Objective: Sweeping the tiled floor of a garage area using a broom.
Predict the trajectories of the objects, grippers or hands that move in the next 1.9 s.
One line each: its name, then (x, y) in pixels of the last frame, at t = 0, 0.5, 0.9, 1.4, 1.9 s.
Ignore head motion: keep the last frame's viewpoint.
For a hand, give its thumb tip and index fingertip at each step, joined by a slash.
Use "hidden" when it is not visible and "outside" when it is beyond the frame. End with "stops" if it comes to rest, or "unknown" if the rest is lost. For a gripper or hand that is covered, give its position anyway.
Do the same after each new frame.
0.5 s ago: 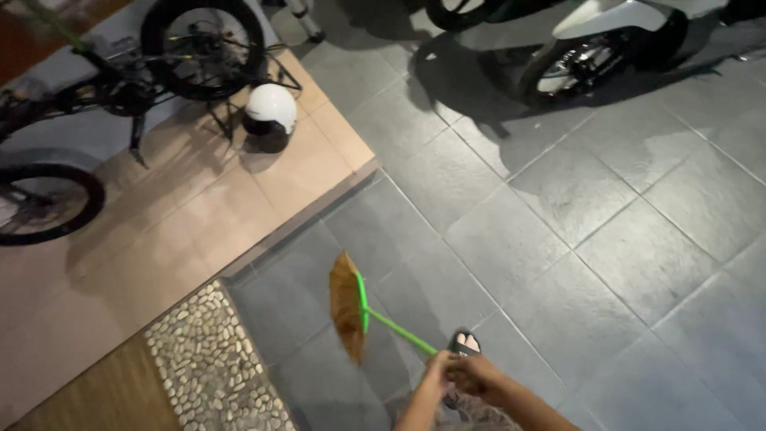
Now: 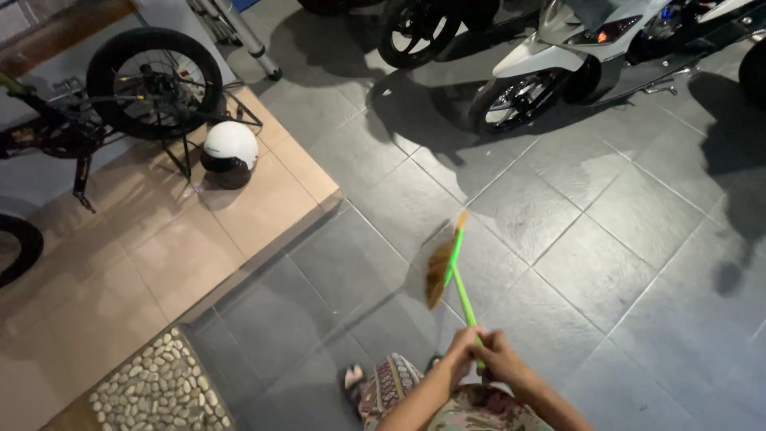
green-handled broom with brown bristles: (452, 267) (399, 250) (365, 291) (434, 299) (388, 260)
left hand: (488, 327)/(491, 332) (434, 292)/(445, 309) (394, 298)/(420, 314) (441, 358)/(435, 370) (395, 350)/(389, 362)
right hand: (473, 346)/(481, 347) (435, 320)/(439, 346) (424, 304)/(429, 332) (432, 374)/(429, 396) (392, 371)/(391, 417)

